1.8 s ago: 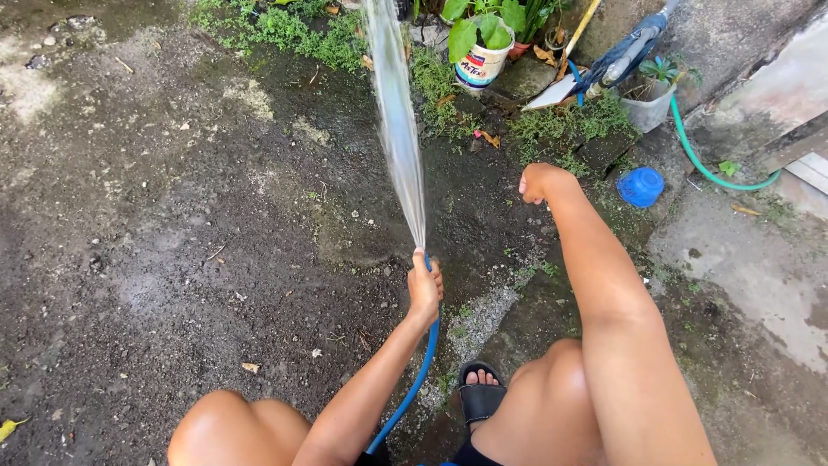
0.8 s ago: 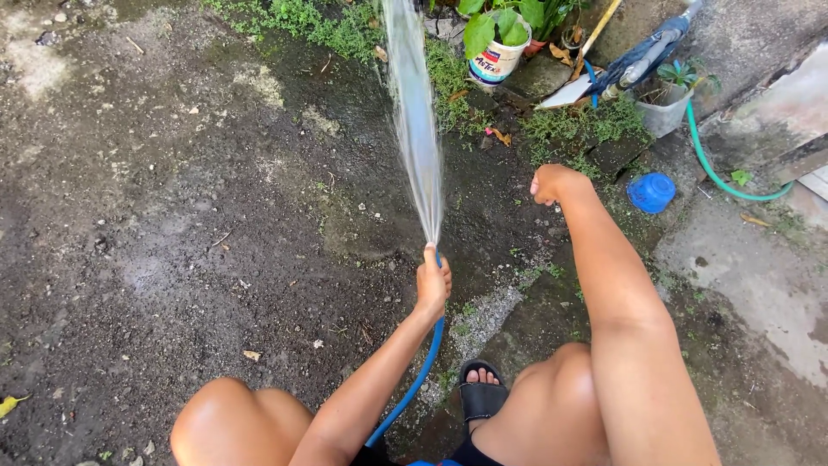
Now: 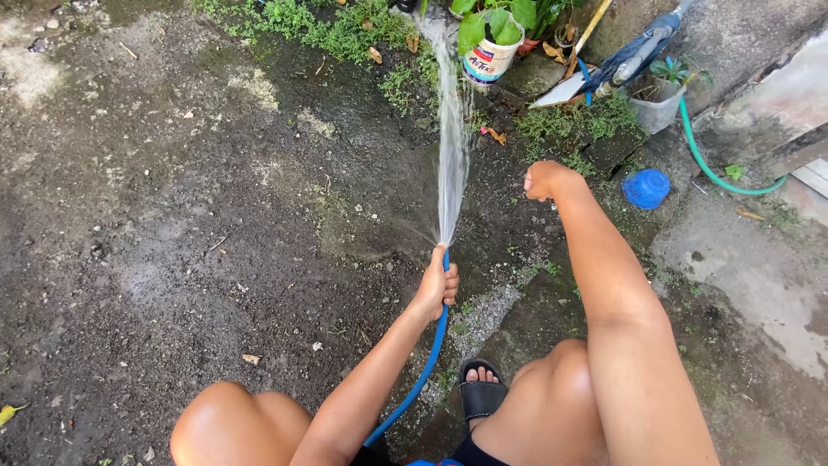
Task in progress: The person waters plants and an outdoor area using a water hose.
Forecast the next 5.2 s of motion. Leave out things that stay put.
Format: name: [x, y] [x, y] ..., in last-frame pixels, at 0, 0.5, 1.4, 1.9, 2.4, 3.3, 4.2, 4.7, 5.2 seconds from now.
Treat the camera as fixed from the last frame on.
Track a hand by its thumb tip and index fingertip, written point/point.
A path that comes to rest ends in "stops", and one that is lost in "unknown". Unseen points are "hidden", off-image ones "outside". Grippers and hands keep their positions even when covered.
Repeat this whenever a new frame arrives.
left hand: [441, 244]/[443, 276] [437, 246]/[441, 277] [406, 237]/[417, 266] [412, 238]/[421, 267] [442, 248]/[442, 280] [457, 254]/[452, 285] [445, 249]/[443, 281] [426, 246]/[435, 276] [421, 246]/[430, 276]

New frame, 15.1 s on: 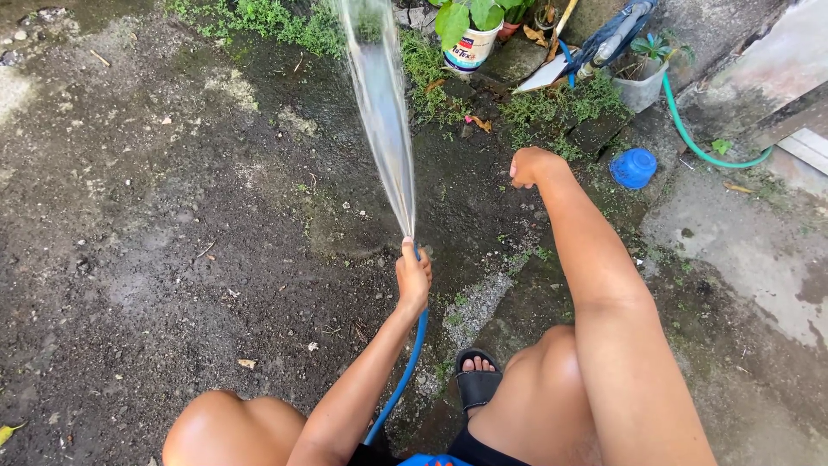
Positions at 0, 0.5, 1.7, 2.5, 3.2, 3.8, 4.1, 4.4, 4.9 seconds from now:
blue water hose: [418, 349] [418, 350] [419, 350] [422, 351] [439, 356] [436, 358] [433, 357] [425, 353] [417, 351]
left hand: [403, 239]/[417, 269] [404, 240]/[417, 269] [403, 240]/[417, 269] [418, 239]/[426, 269] [441, 252]/[445, 283] [452, 258]/[454, 292] [445, 253]/[449, 288] [425, 246]/[435, 276] [412, 239]/[421, 268]

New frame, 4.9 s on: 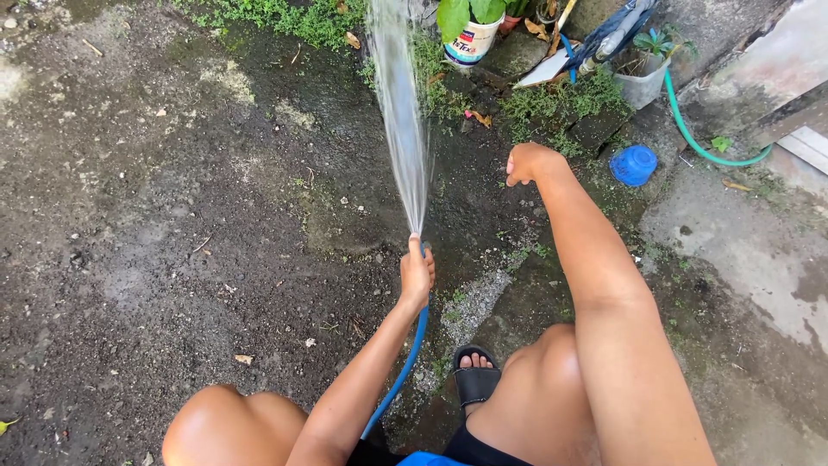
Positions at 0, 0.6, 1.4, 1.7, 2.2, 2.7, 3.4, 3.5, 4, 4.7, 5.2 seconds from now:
blue water hose: [417, 347] [414, 347] [415, 346] [417, 346] [420, 347] [428, 348] [437, 351] stops
left hand: [412, 235]/[421, 264] [400, 236]/[415, 263] [400, 236]/[416, 263] [401, 236]/[418, 264] [411, 237]/[425, 264] [424, 237]/[431, 269] [442, 241]/[441, 275] [446, 243]/[445, 277] stops
right hand: [512, 187]/[512, 173] [512, 186]/[514, 172] [512, 187]/[515, 173] [513, 187]/[515, 173] [512, 186]/[515, 173] [511, 186]/[513, 172] [509, 186]/[513, 174] [510, 182]/[512, 173] [535, 83]/[525, 96] [519, 99]/[512, 107] [508, 102]/[522, 91]

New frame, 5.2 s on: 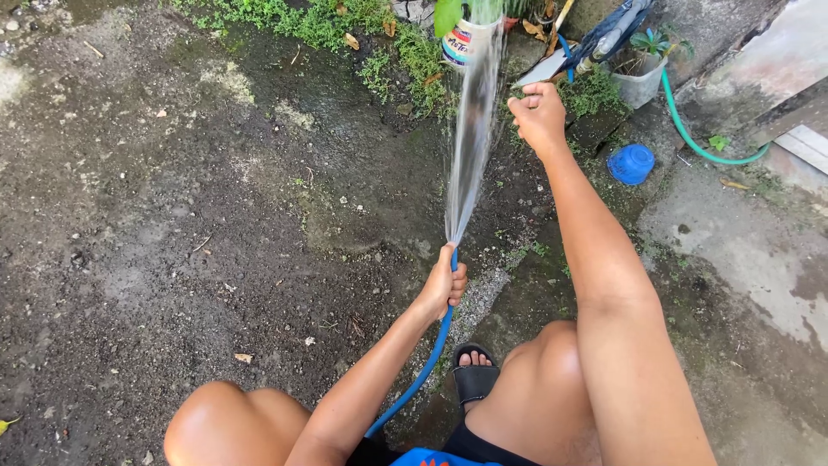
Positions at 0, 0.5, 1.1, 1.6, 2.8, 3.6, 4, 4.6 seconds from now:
blue water hose: [439, 349] [441, 348] [445, 351] [450, 354] [453, 359] [453, 357] [451, 357] [431, 346]
left hand: [450, 243]/[448, 277] [455, 244]/[452, 278] [456, 246]/[454, 280] [457, 247]/[455, 280] [473, 255]/[465, 287] [475, 254]/[467, 288] [473, 254]/[465, 287] [441, 240]/[442, 273]
right hand: [510, 100]/[524, 89] [507, 93]/[507, 97] [511, 142]/[516, 129] [510, 140]/[510, 128] [513, 105]/[520, 102] [546, 99]/[549, 98] [553, 103]/[555, 97] [540, 106]/[539, 98]

